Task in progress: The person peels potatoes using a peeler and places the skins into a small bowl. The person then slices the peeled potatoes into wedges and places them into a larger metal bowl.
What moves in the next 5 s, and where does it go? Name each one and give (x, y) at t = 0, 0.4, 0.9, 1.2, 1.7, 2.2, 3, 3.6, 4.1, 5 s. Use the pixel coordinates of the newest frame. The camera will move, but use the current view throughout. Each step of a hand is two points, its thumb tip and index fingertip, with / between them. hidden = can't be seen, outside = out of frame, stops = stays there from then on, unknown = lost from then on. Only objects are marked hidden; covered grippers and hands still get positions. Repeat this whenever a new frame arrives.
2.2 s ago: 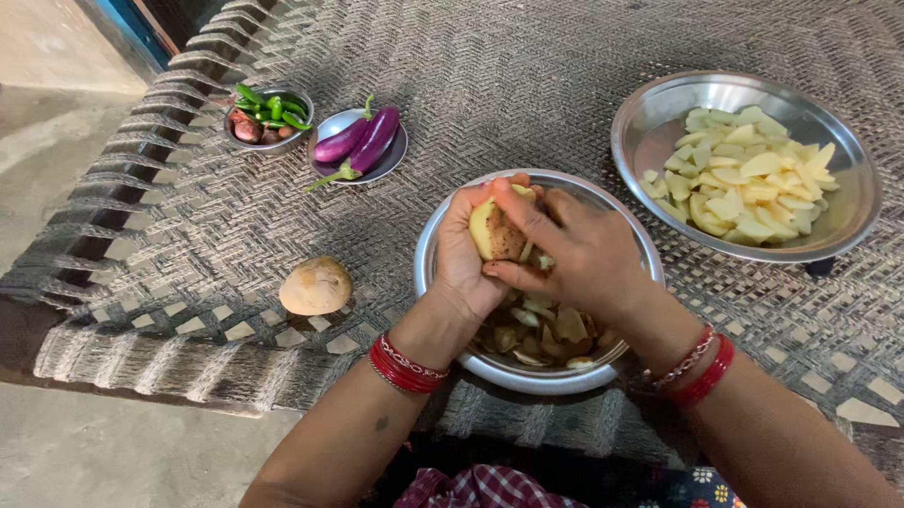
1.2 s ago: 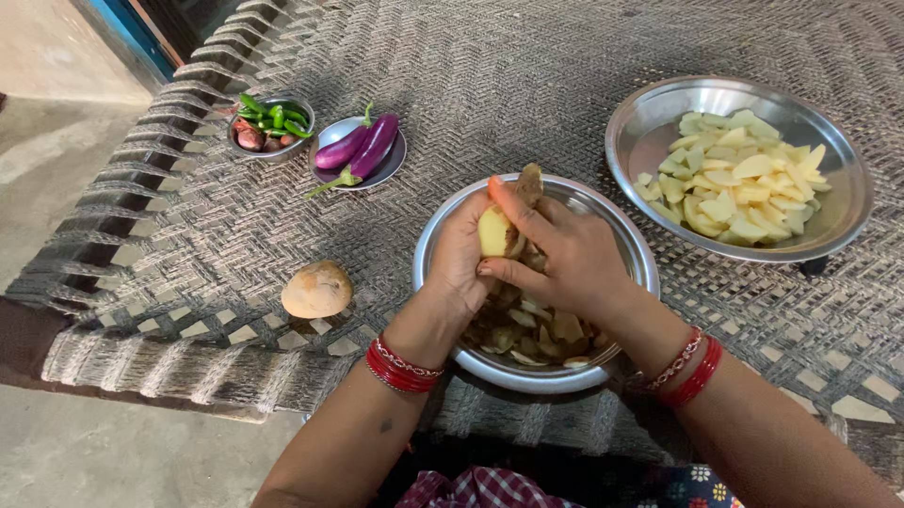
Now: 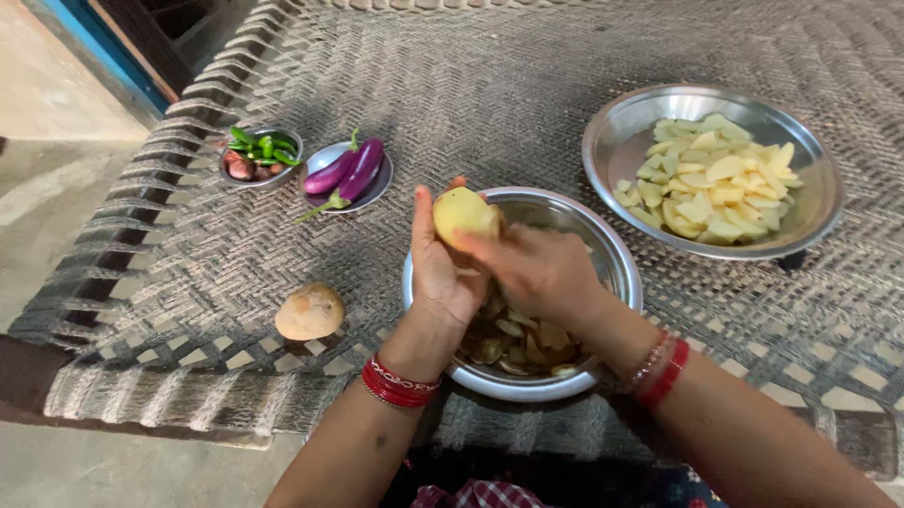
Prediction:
peeled potato: (465, 219) (479, 219) (466, 213) (470, 220) (459, 212) (441, 208) (441, 200) (460, 220) (468, 223) (449, 212)
grey-handled peeler: hidden hidden (522, 233) (511, 234) (493, 234) (506, 234) (549, 244) (528, 233) (543, 243) (538, 220)
left hand: (424, 190)/(461, 181) (448, 192)/(480, 184) (427, 194)/(454, 172) (440, 203)/(461, 183) (422, 178)/(444, 179) (398, 165)/(442, 168) (373, 176)/(452, 170) (432, 190)/(470, 181) (442, 194)/(477, 186) (421, 188)/(445, 164)
right hand: (492, 257)/(458, 229) (474, 263)/(471, 200) (477, 260)/(498, 176) (469, 256)/(484, 186) (485, 250)/(470, 204) (519, 247)/(478, 206) (489, 274)/(475, 241) (481, 246)/(513, 234) (465, 269)/(515, 243) (504, 250)/(532, 214)

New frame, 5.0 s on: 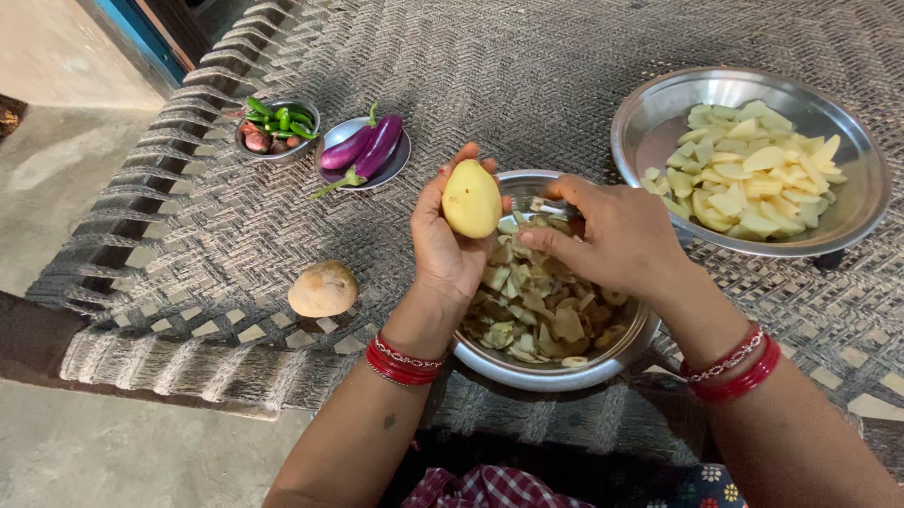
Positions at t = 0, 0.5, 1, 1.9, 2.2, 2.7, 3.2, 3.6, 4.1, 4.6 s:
peeled potato: (472, 199) (473, 202) (507, 225) (504, 219) (503, 219) (502, 215) (488, 208) (449, 204) (441, 169) (434, 156)
grey-handled peeler: (565, 212) (600, 225) (570, 228) (566, 236) (567, 244) (584, 246) (618, 247) (571, 232) (624, 217) (655, 230)
left hand: (445, 173)/(471, 150) (448, 172)/(474, 154) (489, 178)/(512, 175) (478, 178)/(495, 182) (479, 176)/(496, 182) (484, 175)/(502, 180) (467, 168)/(481, 170) (419, 174)/(440, 156) (384, 154)/(434, 153) (403, 155)/(429, 138)
right hand: (528, 241)/(558, 206) (530, 240)/(577, 238) (500, 268)/(548, 222) (483, 257)/(550, 236) (484, 253)/(541, 243) (489, 253)/(537, 247) (477, 281)/(532, 261) (525, 249)/(539, 227) (613, 236)/(638, 244) (627, 248)/(636, 204)

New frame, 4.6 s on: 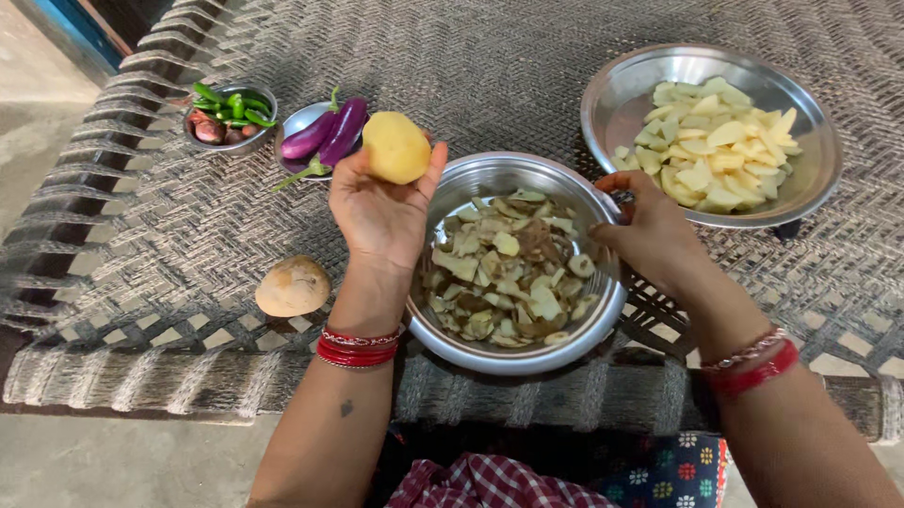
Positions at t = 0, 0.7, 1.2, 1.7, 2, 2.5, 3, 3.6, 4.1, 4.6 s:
peeled potato: (395, 147) (427, 146) (415, 139) (419, 147) (422, 147) (441, 143) (467, 150) (507, 165) (511, 179) (514, 178)
grey-handled peeler: (621, 212) (557, 211) (510, 211) (685, 217) (823, 222) stops
steel bowl of potato peels: (511, 262) (484, 179) (454, 111) (459, 69) stops
large steel bowl of potato wedges: (712, 135) (712, 135) (712, 135) (712, 135) (712, 135) (622, 160) (542, 236) stops
black-handled knife: (787, 230) (787, 230) (787, 230) (787, 230) (787, 230) (787, 230) (776, 159) (694, 113) (569, 158) (553, 173)
left hand: (362, 147)/(389, 128) (408, 142)/(412, 117) (396, 141)/(400, 112) (401, 143)/(403, 123) (409, 143)/(405, 121) (430, 147)/(424, 108) (469, 164)/(449, 110) (515, 192)/(500, 139) (523, 213)/(511, 146) (532, 214)/(506, 137)
right hand: (594, 232)/(600, 188) (579, 212)/(574, 222) (502, 218)/(502, 163) (817, 110)/(846, 55) (773, 134)/(813, 123) (543, 244)/(521, 214) (769, 161)/(779, 153) (695, 130)/(696, 94) (564, 169)/(578, 164) (517, 213)/(564, 193)

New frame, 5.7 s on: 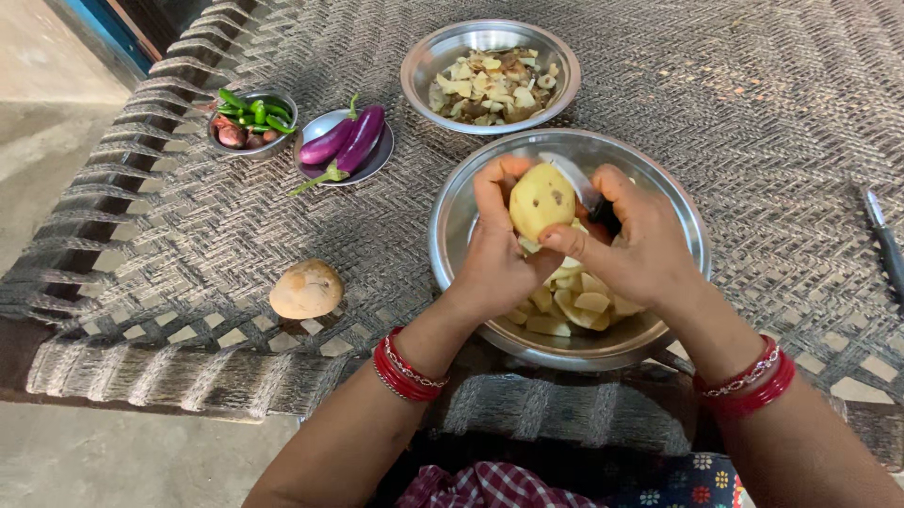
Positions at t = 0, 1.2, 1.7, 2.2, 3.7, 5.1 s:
peeled potato: (542, 202) (525, 203) (519, 187) (494, 172) (532, 203) (500, 226)
black-handled knife: (592, 202) (543, 218) (525, 225) hidden (559, 196) (565, 239)
left hand: (576, 243)/(526, 157) (562, 224)/(521, 162) (550, 212)/(511, 148) (509, 192)/(494, 156) (559, 219)/(550, 173) (419, 165)/(500, 188)
right hand: (543, 240)/(588, 216) (505, 252)/(564, 242) (512, 228)/(554, 245) (565, 73)/(558, 34) (530, 261)/(585, 200) (520, 257)/(530, 243)

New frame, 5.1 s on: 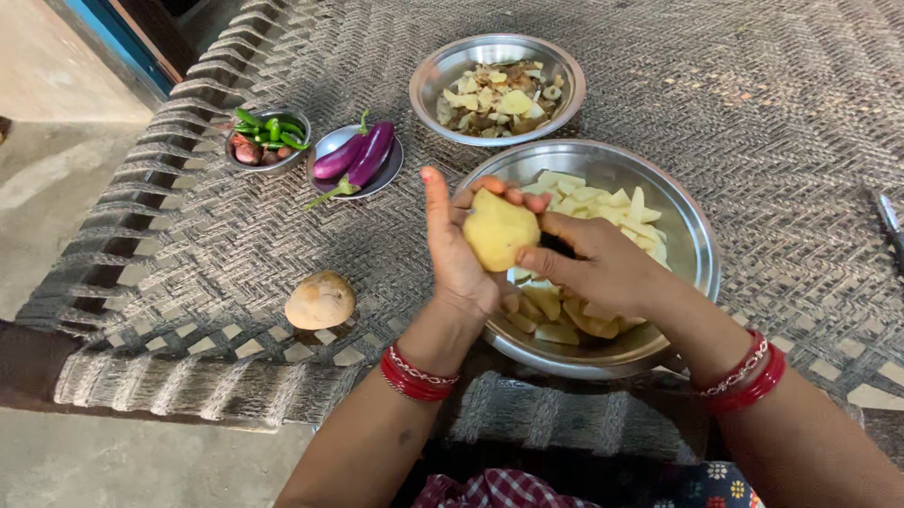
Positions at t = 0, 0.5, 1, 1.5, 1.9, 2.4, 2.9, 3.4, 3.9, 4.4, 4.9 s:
peeled potato: (500, 230) (479, 225) (475, 225) (481, 221) (484, 221) (522, 168) (537, 155) (521, 202) (508, 233) (508, 233) (549, 240)
black-handled knife: (551, 243) (516, 244) (504, 257) (496, 255) (500, 257) (535, 213) (537, 198) (582, 220) (594, 169) (614, 157) (595, 176)
left hand: (419, 173)/(499, 193) (395, 180)/(463, 191) (379, 195)/(458, 190) (399, 177)/(465, 186) (406, 178)/(464, 183) (468, 101)/(505, 128) (485, 82)/(524, 120) (523, 166)/(489, 162) (579, 326)/(604, 310) (560, 277)/(581, 217) (529, 239)/(537, 208)
right hand: (520, 260)/(531, 247) (518, 238)/(525, 257) (507, 249)/(514, 269) (506, 249)/(508, 258) (504, 247)/(506, 258) (538, 201)/(540, 236) (537, 198)/(535, 232) (552, 197)/(553, 234) (587, 166)/(581, 192) (603, 150)/(593, 176) (586, 171)/(581, 190)

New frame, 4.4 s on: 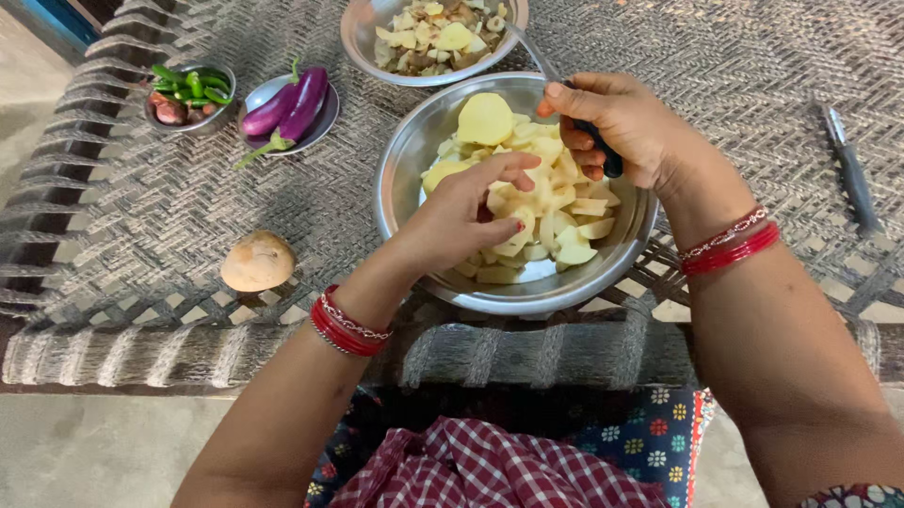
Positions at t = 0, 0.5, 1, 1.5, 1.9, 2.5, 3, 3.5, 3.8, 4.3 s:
peeled potato: (445, 175) (493, 185) (489, 163) (513, 162) (483, 131) (481, 158) (477, 151) (471, 137) (473, 146) (465, 133)
black-handled knife: (562, 93) (542, 115) (524, 122) (545, 111) (535, 120) (526, 147) (525, 140) (519, 171) (522, 145) (517, 161)
left hand: (515, 226)/(533, 161) (481, 189)/(489, 156) (481, 170)/(484, 153) (498, 152)/(511, 127) (472, 133)/(493, 99) (477, 158)/(502, 136) (470, 150)/(493, 125) (466, 150)/(491, 117) (465, 151)/(485, 123) (462, 149)/(483, 107)
right hand: (549, 85)/(544, 116) (530, 108)/(530, 132) (507, 162)/(503, 139) (536, 127)/(525, 131) (510, 141)/(537, 143) (492, 199)/(536, 167) (484, 193)/(526, 152) (484, 186)/(504, 178) (480, 196)/(520, 152) (491, 171)/(504, 173)

